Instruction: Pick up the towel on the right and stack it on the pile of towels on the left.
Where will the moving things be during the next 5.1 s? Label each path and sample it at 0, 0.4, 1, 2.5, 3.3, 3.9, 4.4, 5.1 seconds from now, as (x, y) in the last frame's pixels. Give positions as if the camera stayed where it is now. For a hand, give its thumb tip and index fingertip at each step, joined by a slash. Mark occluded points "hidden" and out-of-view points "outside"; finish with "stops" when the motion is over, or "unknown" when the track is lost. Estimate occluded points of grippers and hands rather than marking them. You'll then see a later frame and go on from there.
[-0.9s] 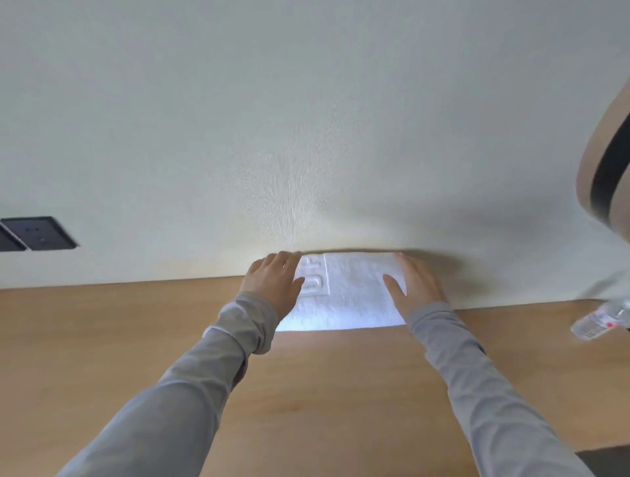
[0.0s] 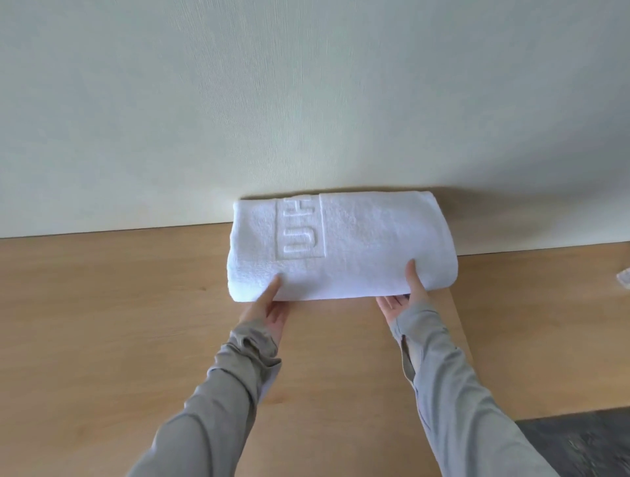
folded white embossed towel: (342, 246) (342, 244) (332, 249) hidden hidden hidden hidden outside
left hand: (282, 276)/(280, 280) (277, 258)/(285, 271) (258, 261)/(266, 271) unknown
right hand: (401, 259)/(393, 270) (402, 247)/(394, 250) (394, 247)/(392, 243) unknown

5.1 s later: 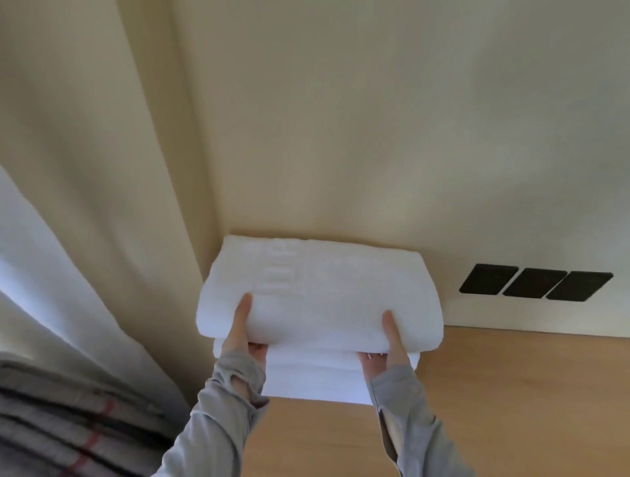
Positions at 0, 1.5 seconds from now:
left hand: (253, 295)/(248, 302) (286, 278)/(266, 248)
right hand: (378, 314)/(376, 314) (377, 282)/(390, 261)

